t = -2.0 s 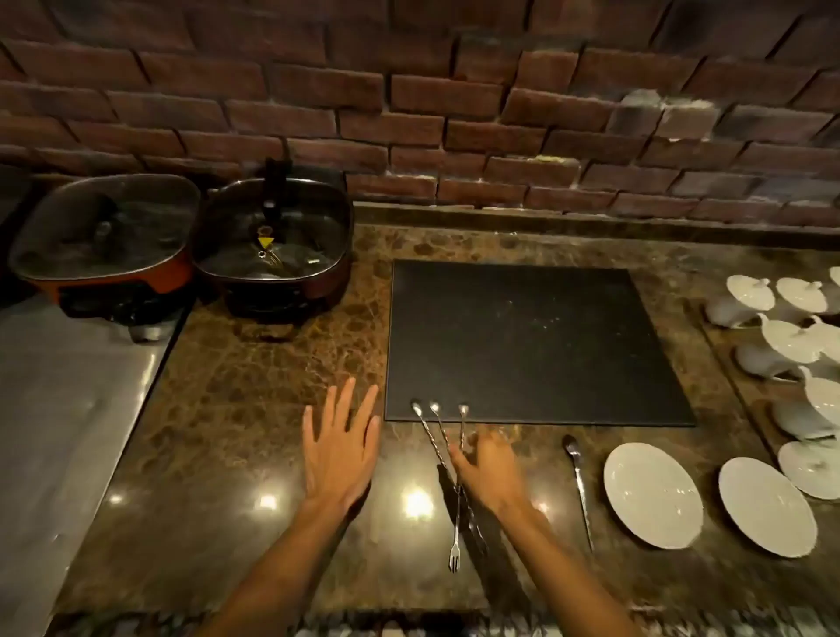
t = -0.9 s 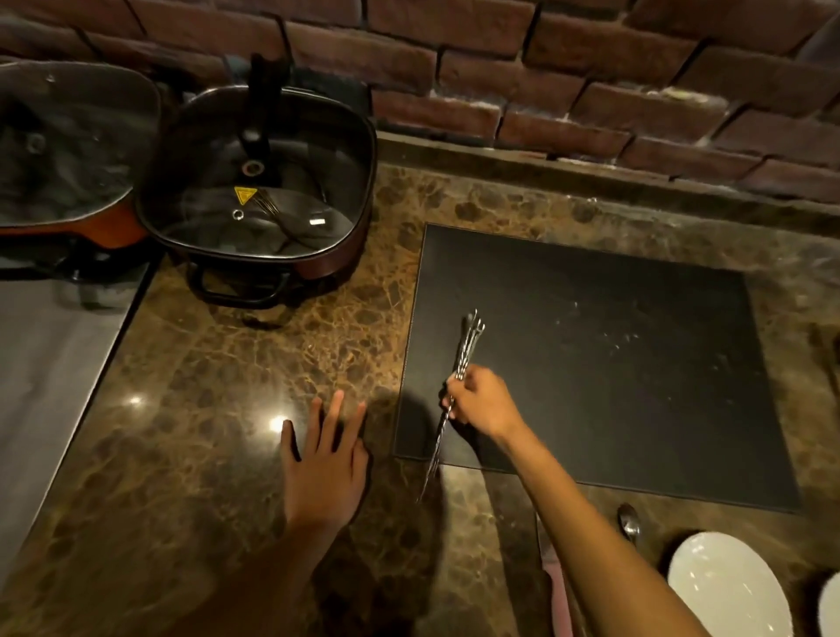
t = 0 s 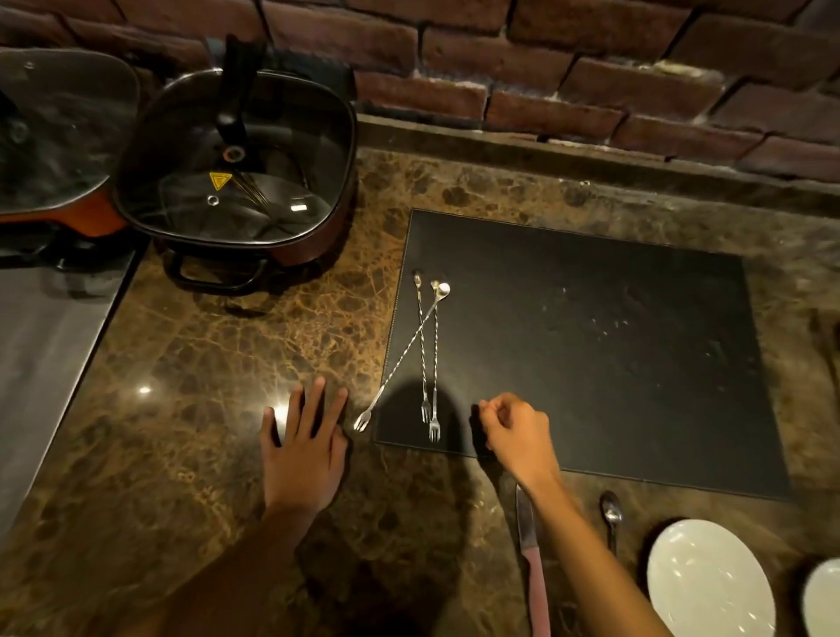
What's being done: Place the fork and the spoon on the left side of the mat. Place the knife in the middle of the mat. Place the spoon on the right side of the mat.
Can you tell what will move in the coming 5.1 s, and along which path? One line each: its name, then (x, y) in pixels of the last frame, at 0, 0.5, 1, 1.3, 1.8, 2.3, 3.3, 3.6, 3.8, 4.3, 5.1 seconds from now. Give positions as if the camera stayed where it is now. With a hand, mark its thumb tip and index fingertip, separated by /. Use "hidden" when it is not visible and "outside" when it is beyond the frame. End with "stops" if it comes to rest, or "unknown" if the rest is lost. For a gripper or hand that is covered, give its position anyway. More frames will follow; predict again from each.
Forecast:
pink-handled knife: (532, 554) (531, 555) (507, 515) (517, 366) (503, 359) stops
long metal spoon: (612, 539) (612, 539) (612, 539) (612, 539) (612, 539) (612, 539) (601, 573) (593, 536) (600, 464) (589, 382) (581, 379)
left hand: (334, 433)/(335, 395) (329, 426)/(332, 388) (340, 431)/(335, 392) (344, 431)/(336, 393) (344, 431)/(336, 391) (344, 432)/(335, 392) (345, 431)/(335, 391) (343, 432)/(334, 392) (340, 431)/(332, 393) (341, 434)/(333, 394) (385, 494)/(341, 429)
right hand: (485, 407)/(486, 426) (521, 562)/(539, 562) (494, 528)/(510, 525) (508, 376)/(523, 383) (493, 365)/(510, 373) (564, 413)/(572, 427) (599, 546)/(599, 548) (590, 509)/(591, 517) (597, 447)/(598, 453) (590, 366)/(591, 378) (662, 520)/(670, 503)

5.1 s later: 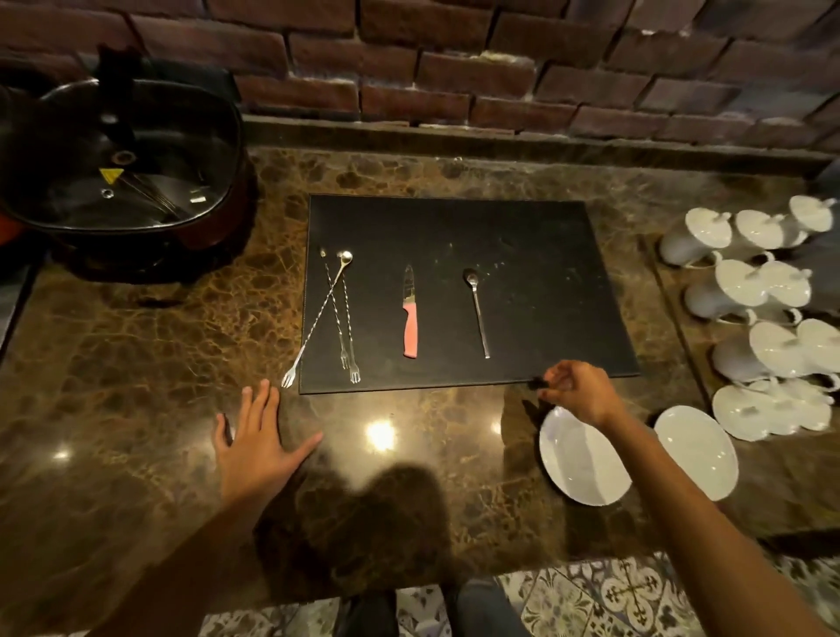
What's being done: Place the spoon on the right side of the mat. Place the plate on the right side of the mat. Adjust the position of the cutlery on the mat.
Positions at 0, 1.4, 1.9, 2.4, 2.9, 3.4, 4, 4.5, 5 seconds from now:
small white plate: (585, 454) (558, 247) (550, 242) stops
small white plate: (697, 452) (697, 452) (697, 452) (697, 453) (598, 390) (562, 326) (570, 321) stops
left hand: (320, 432)/(273, 391) (532, 411)/(456, 398) (520, 421)/(455, 394) (522, 421)/(457, 390) (522, 420)/(459, 389) (520, 421)/(456, 392) (510, 440)/(450, 399) (388, 484)/(343, 422) (293, 446)/(253, 361)
right hand: (543, 399)/(549, 386) (587, 266)/(590, 270) (593, 301)/(593, 304) (676, 430)/(657, 422) (628, 363)/(625, 362) (598, 333)/(599, 333) (601, 330)/(597, 321) (481, 388)/(472, 382) (394, 377)/(380, 369)

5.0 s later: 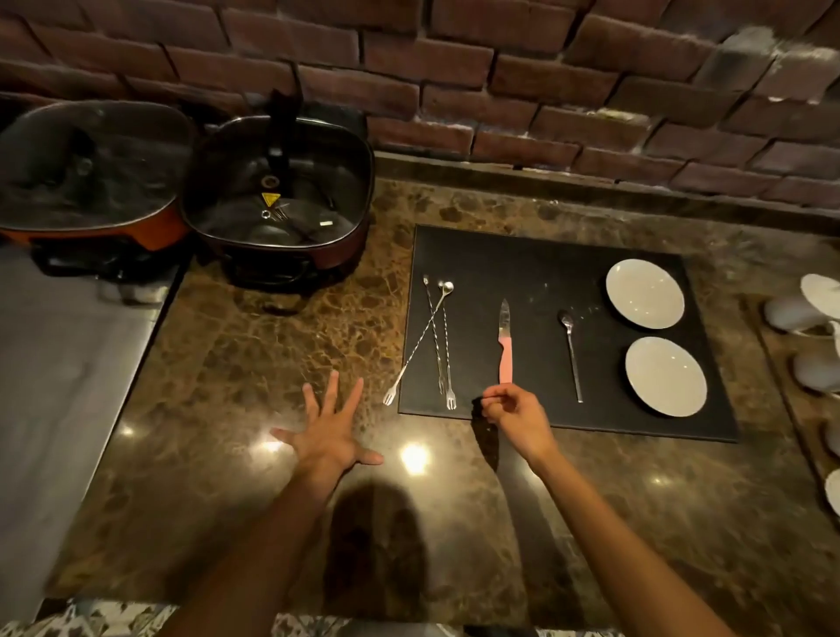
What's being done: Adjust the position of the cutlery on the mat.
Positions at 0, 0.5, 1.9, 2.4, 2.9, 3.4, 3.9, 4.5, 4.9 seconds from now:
twisted metal bar spoon with fork end: (434, 335) (434, 335) (434, 335) (434, 328) (432, 331) (415, 337) stops
twisted metal bar spoon with fork end: (419, 343) (419, 343) (461, 333) stops
left hand: (388, 462)/(357, 376) (377, 398)/(376, 328) (384, 351)/(379, 321) stops
right hand: (492, 410)/(481, 400) (459, 349)/(448, 344) (463, 331)/(471, 344) (438, 334)/(442, 330) (422, 328)/(434, 322) (407, 329)/(413, 342) (420, 334)/(422, 336) (422, 330)/(429, 337) (454, 339)/(455, 345)

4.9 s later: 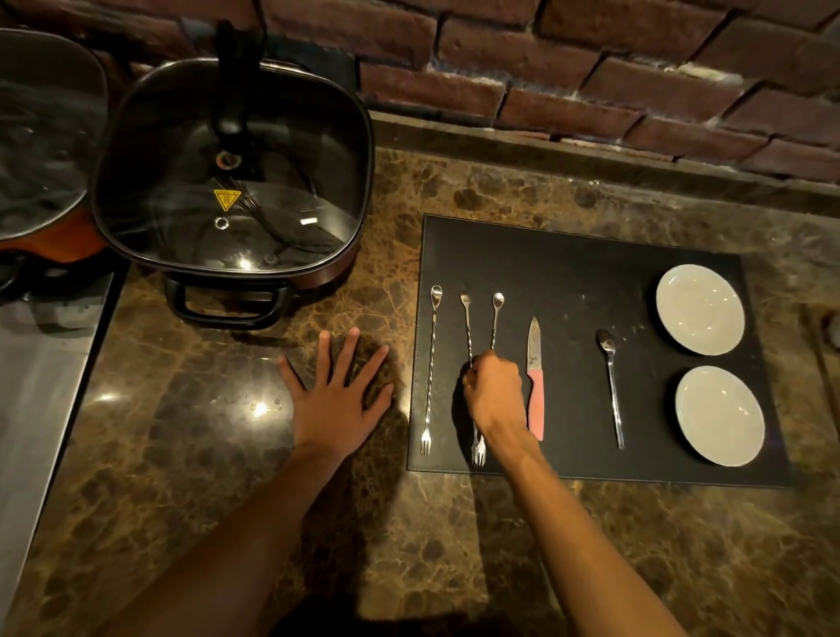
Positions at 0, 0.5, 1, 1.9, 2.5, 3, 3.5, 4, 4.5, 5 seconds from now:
pink-handled knife: (535, 377) (535, 377) (535, 377) (535, 377) (535, 377) (535, 377) (535, 377) (538, 377) (552, 369) (532, 365)
right hand: (475, 375)/(476, 381) (455, 366)/(471, 374) (462, 367)/(467, 383) (462, 364)/(467, 373) (470, 366)/(467, 371) (490, 386)/(498, 382) (496, 386)/(497, 380) (530, 406)/(546, 399) (546, 397)/(557, 395) (533, 386)/(545, 392)

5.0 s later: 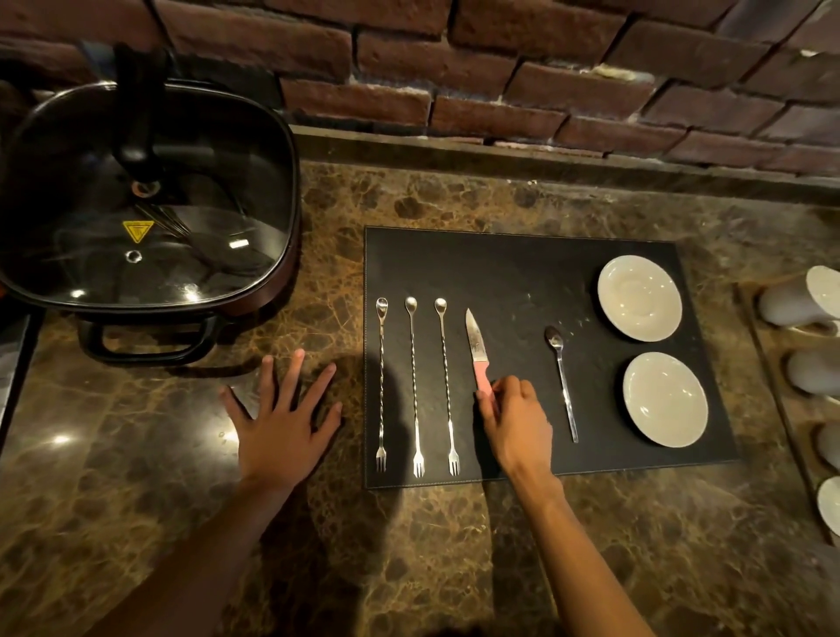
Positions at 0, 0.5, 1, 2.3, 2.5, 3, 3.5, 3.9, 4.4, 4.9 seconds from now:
long metal spoon: (564, 384) (564, 384) (564, 384) (559, 367) stops
right hand: (483, 391)/(496, 394) (492, 387)/(502, 396) (508, 378)/(518, 392) (560, 373)/(560, 372) (557, 370)/(558, 368) (502, 383)/(515, 381) (492, 395)/(503, 388) (489, 391)/(507, 378) (493, 401)/(499, 394) (530, 421)/(538, 395)

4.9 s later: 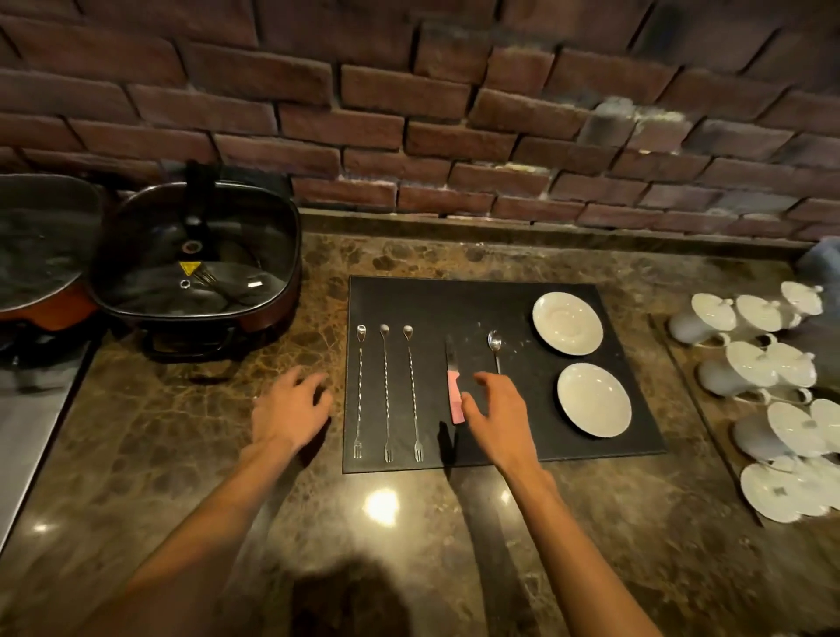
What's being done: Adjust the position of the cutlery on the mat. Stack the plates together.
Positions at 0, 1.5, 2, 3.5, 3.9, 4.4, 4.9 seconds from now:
small white plate: (567, 323) (567, 323) (567, 323) (567, 323) (569, 327) (581, 369) (574, 372)
small white plate: (595, 399) (595, 400) (586, 404) (561, 323) (563, 325) (575, 366) (568, 370)
left hand: (326, 391)/(324, 375) (586, 405)/(552, 384) (567, 409)/(554, 386) (539, 311)/(523, 303) (543, 319)/(535, 315) (553, 360)/(543, 355) (543, 365)/(533, 359)
right hand: (464, 392)/(473, 377) (646, 401)/(643, 394) (629, 402)/(626, 405) (596, 311)/(598, 314) (598, 320)/(598, 326) (610, 358)/(617, 362) (610, 363)/(610, 370)

